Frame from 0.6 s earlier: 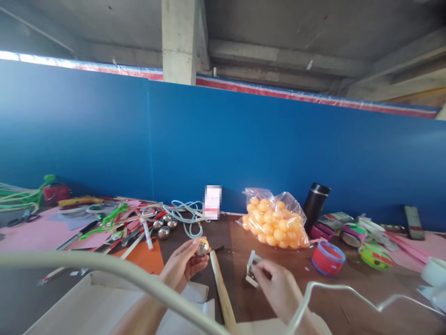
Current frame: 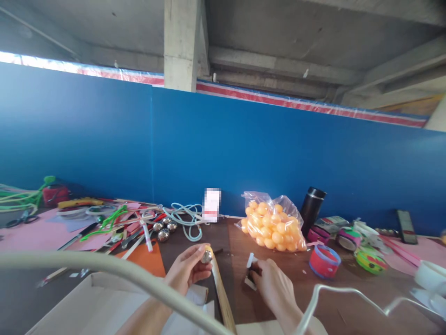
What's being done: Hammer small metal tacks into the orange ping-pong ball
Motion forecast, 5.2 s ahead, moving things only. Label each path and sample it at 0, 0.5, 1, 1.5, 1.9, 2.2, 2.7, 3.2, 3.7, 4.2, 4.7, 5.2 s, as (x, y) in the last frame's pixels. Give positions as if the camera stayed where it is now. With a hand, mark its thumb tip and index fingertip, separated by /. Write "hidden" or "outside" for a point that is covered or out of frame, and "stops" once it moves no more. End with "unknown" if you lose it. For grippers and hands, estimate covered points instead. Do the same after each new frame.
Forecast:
tack-studded orange ping-pong ball: (206, 255) (213, 262) (214, 263) (218, 267) (221, 267) (223, 272) (226, 276) (226, 277) (227, 279) (227, 280) stops
small metal tack: hidden hidden hidden (252, 261) (248, 261) (243, 264) (239, 271) (233, 277) (233, 279) (232, 280) (232, 281) hidden
left hand: (204, 248)/(208, 246) (211, 253)/(215, 252) (213, 254)/(216, 254) (216, 257)/(221, 257) (224, 273)/(224, 257) (232, 283)/(229, 259) (235, 289)/(231, 264) (230, 290)/(229, 267) (230, 290)/(230, 269) (229, 295)/(230, 269) (228, 296)/(230, 270) (230, 298)/(232, 273)
right hand: (257, 272)/(253, 271) (257, 270)/(255, 272) (260, 265)/(258, 272) (252, 257)/(254, 265) (250, 259)/(250, 268) (247, 262)/(246, 270) (241, 266)/(241, 277) (237, 275)/(235, 278) (236, 278)/(237, 282) (235, 280)/(237, 285) stops

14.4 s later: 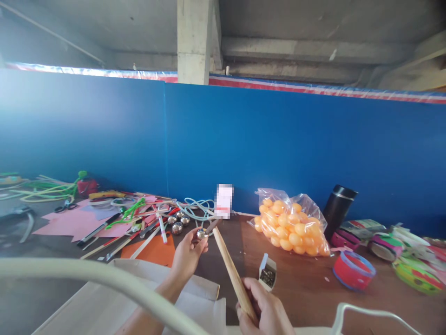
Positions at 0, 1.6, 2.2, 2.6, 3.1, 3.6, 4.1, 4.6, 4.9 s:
wooden-handled hammer: (231, 268) hidden (238, 277) (239, 295) stops
tack-studded orange ping-pong ball: (202, 234) (201, 236) (205, 238) (207, 239) (210, 243) (213, 244) stops
left hand: (207, 237)/(203, 229) (206, 237)/(202, 232) (209, 240)/(205, 233) (212, 243)/(208, 235) (215, 246)/(211, 237) (218, 248)/(214, 240) stops

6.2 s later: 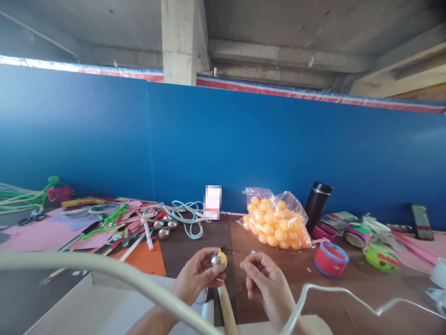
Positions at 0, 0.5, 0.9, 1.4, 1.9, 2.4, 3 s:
tack-studded orange ping-pong ball: (219, 261) (222, 267) (221, 266) (221, 268) stops
small metal tack: (242, 263) (236, 268) (228, 273) (227, 271) (228, 272) stops
left hand: (219, 265)/(219, 251) (222, 269)/(223, 259) (221, 265)/(226, 262) (222, 267)/(228, 264) (223, 270)/(227, 263) (223, 269)/(228, 267) (223, 270)/(228, 270)
right hand: (246, 262)/(247, 267) (237, 266)/(238, 274) (232, 272)/(231, 272) (231, 271)/(231, 275) (233, 271)/(234, 276) stops

